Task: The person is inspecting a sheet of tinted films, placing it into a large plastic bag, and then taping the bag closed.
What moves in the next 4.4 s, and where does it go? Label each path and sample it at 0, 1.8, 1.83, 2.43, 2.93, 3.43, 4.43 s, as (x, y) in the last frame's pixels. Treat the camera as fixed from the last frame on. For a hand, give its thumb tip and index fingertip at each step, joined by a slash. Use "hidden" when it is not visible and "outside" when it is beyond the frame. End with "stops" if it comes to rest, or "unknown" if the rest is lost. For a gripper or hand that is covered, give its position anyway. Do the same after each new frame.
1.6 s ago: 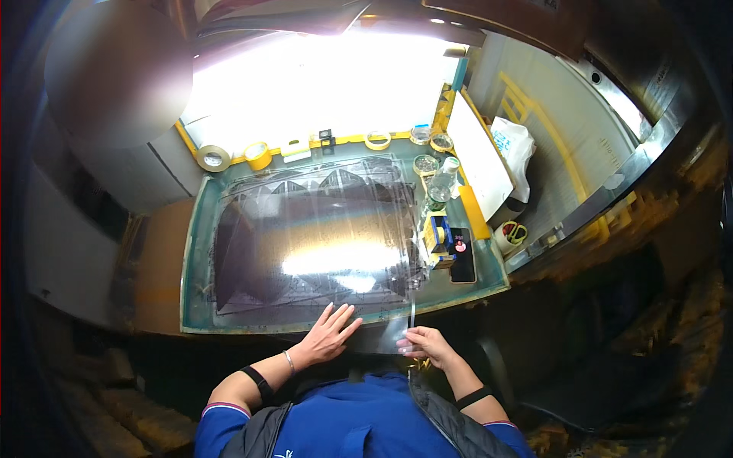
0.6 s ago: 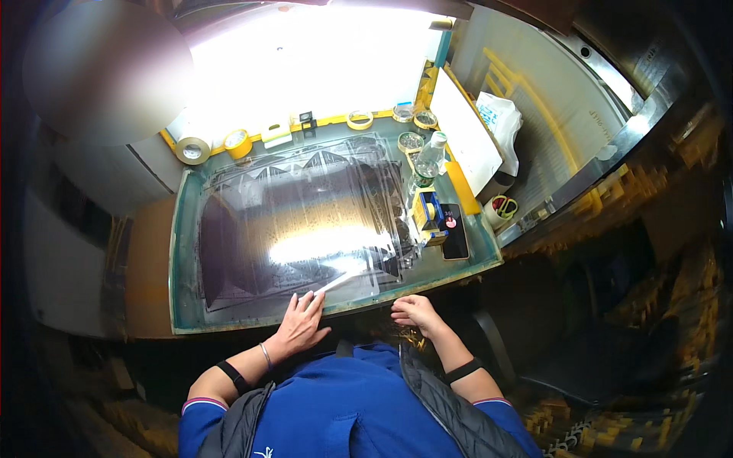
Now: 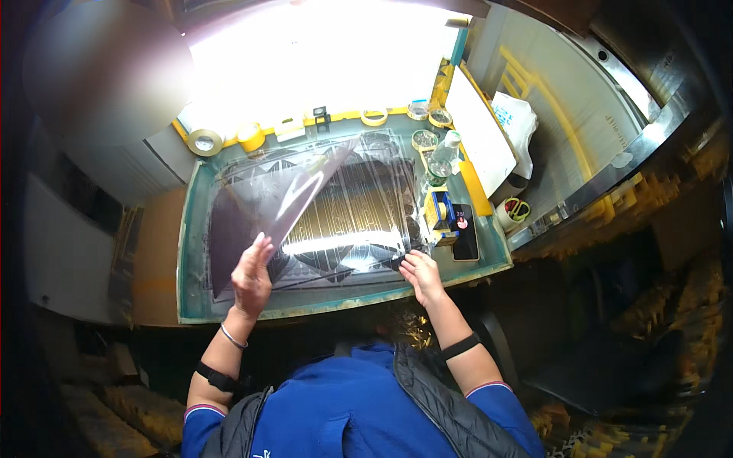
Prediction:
stack of tinted patterned films: (275, 212) (290, 222) (292, 224) (274, 237) (271, 248) (255, 246) (243, 249)
left hand: (265, 255)/(269, 241) (278, 278)/(281, 270) (276, 281)/(282, 272) (310, 305)/(317, 294) (300, 324)/(303, 316) (209, 316)/(230, 311) (169, 325)/(162, 306)
right hand: (407, 255)/(407, 250) (386, 266)/(379, 273) (380, 268)/(373, 276) (368, 279)/(353, 290) (347, 274)/(345, 274) (344, 265)/(340, 258) (370, 252)/(362, 239)

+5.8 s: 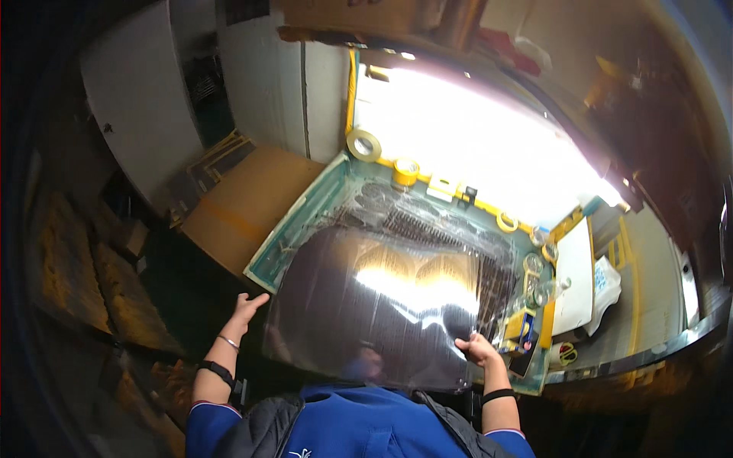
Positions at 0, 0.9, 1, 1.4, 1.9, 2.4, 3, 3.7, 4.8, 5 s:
stack of tinted patterned films: (372, 303) (377, 214) (378, 240) (377, 260) (412, 242) (419, 229) (397, 238) (400, 269) (310, 300) (310, 300)
left hand: (263, 298)/(248, 297) (263, 237)/(264, 238) (268, 233)/(268, 232) (290, 225)/(287, 212) (277, 235)/(273, 221) (280, 234)/(274, 226) (287, 224)/(280, 211) (355, 324)/(352, 295) (268, 353)/(259, 344) (234, 428)/(229, 427)
right hand: (453, 343)/(454, 339) (492, 322)/(497, 310) (495, 314)/(502, 297) (495, 295)/(499, 286) (482, 295)/(484, 288) (485, 297)/(486, 288) (472, 299)/(470, 296) (452, 310)/(454, 310) (369, 308)/(368, 300) (309, 335)/(307, 329)

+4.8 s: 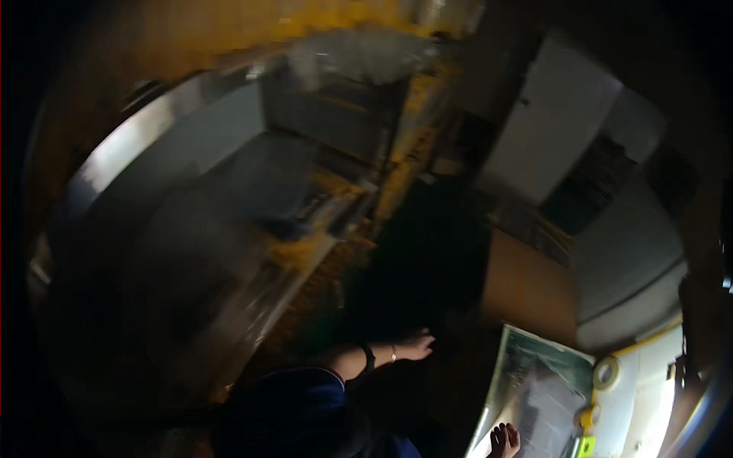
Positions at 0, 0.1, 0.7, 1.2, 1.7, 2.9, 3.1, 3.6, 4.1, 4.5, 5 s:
crumpled clear plastic bag: (206, 252) (206, 252) (206, 252) (197, 265) (196, 269) (261, 300) (265, 298) (235, 282) (263, 301) (316, 317) (369, 329)
large flat clear plastic bag: hidden hidden hidden hidden hidden hidden hidden hidden hidden (175, 268) (211, 266)
left hand: (428, 355)/(432, 343) (331, 319)/(329, 312) (227, 302)/(202, 280) (210, 287)/(194, 276) (194, 290)/(188, 295) (308, 312)/(299, 272) (232, 298)/(196, 272) (185, 260)/(177, 258) (172, 280)/(161, 279) (175, 304)/(159, 308) (177, 285)/(167, 278)
right hand: (501, 434)/(504, 429) (472, 396)/(474, 392) (425, 353)/(425, 351) (444, 384)/(444, 385) (428, 392)/(430, 389) (354, 316)/(352, 307) (349, 312)/(347, 302) (304, 290)/(300, 278) (347, 329)/(348, 323) (419, 331)/(418, 330) (461, 344)/(465, 341)

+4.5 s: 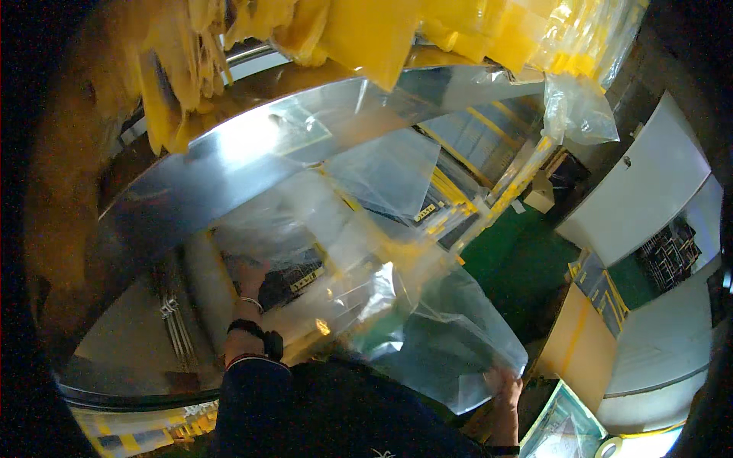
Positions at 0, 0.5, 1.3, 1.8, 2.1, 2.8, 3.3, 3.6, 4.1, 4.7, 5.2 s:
crumpled clear plastic bag: (418, 326) (459, 353) (475, 382) (472, 393) (465, 386) (499, 410) (525, 402) (511, 415) (471, 333) (480, 298) (468, 306)
large flat clear plastic bag: (275, 223) (316, 236) (351, 209) (333, 239) (381, 211) (512, 277) (570, 274) (495, 295) (487, 275) stops
left hand: (263, 258)/(242, 255) (271, 241)/(263, 230) (394, 261)/(407, 260) (347, 207)/(350, 205) (462, 273)/(471, 267) (519, 384)/(537, 353) (533, 355)/(549, 351) (485, 426)/(495, 432) (447, 314)/(450, 314) (460, 305)/(462, 302) (452, 294)/(448, 292)
right hand: (501, 369)/(499, 368) (528, 393)/(531, 391) (512, 397)/(515, 397) (514, 402)/(523, 395) (475, 376)/(506, 353) (547, 340)/(543, 332) outside (531, 391)/(545, 370) (520, 358)/(518, 353) (498, 326)/(498, 326) (488, 277)/(485, 276)

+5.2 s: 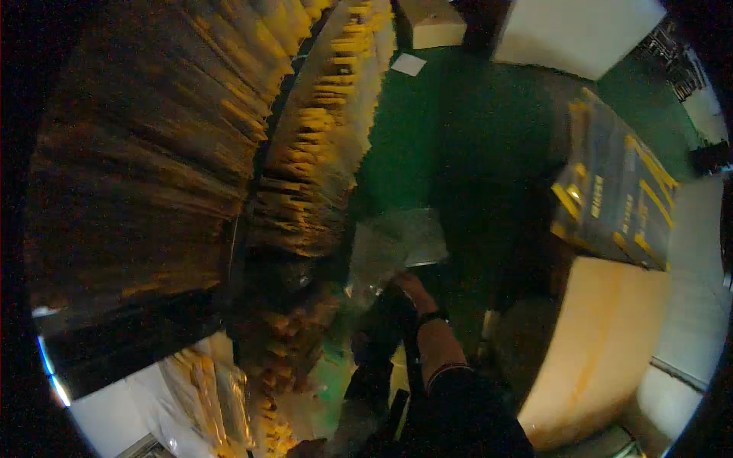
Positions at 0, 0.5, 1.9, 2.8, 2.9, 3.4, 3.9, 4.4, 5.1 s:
crumpled clear plastic bag: (344, 429) hidden hidden hidden hidden hidden outside (608, 450) outside
large flat clear plastic bag: (395, 246) (388, 242) hidden hidden hidden outside outside outside outside
left hand: (316, 421)/(315, 410) (306, 364)/(301, 350) unknown
right hand: (391, 272)/(388, 263) (355, 270)/(342, 262) unknown

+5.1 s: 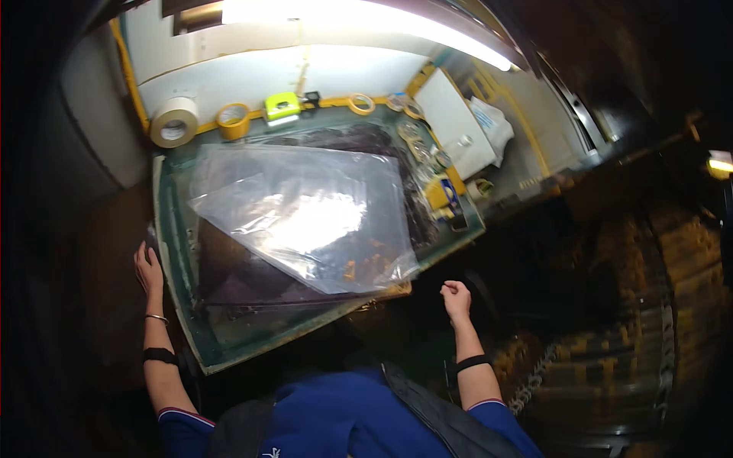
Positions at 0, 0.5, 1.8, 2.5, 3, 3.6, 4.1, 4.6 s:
large flat clear plastic bag: (315, 215) (314, 213) (311, 212) (284, 229) (289, 229) (296, 230) (292, 225) (283, 245)
left hand: (149, 253)/(143, 245) (278, 267)/(306, 243) (228, 283)/(229, 281) (188, 299)/(174, 299) (180, 298)/(169, 295) (176, 296)/(171, 295) (173, 295)/(169, 294) (162, 327)/(156, 322)
right hand: (441, 285)/(443, 281) (408, 275)/(414, 263) (438, 245)/(437, 247) (418, 276)/(423, 273) (411, 285)/(411, 285) (412, 289)/(412, 290) (409, 283)/(408, 285) (426, 275)/(427, 277)

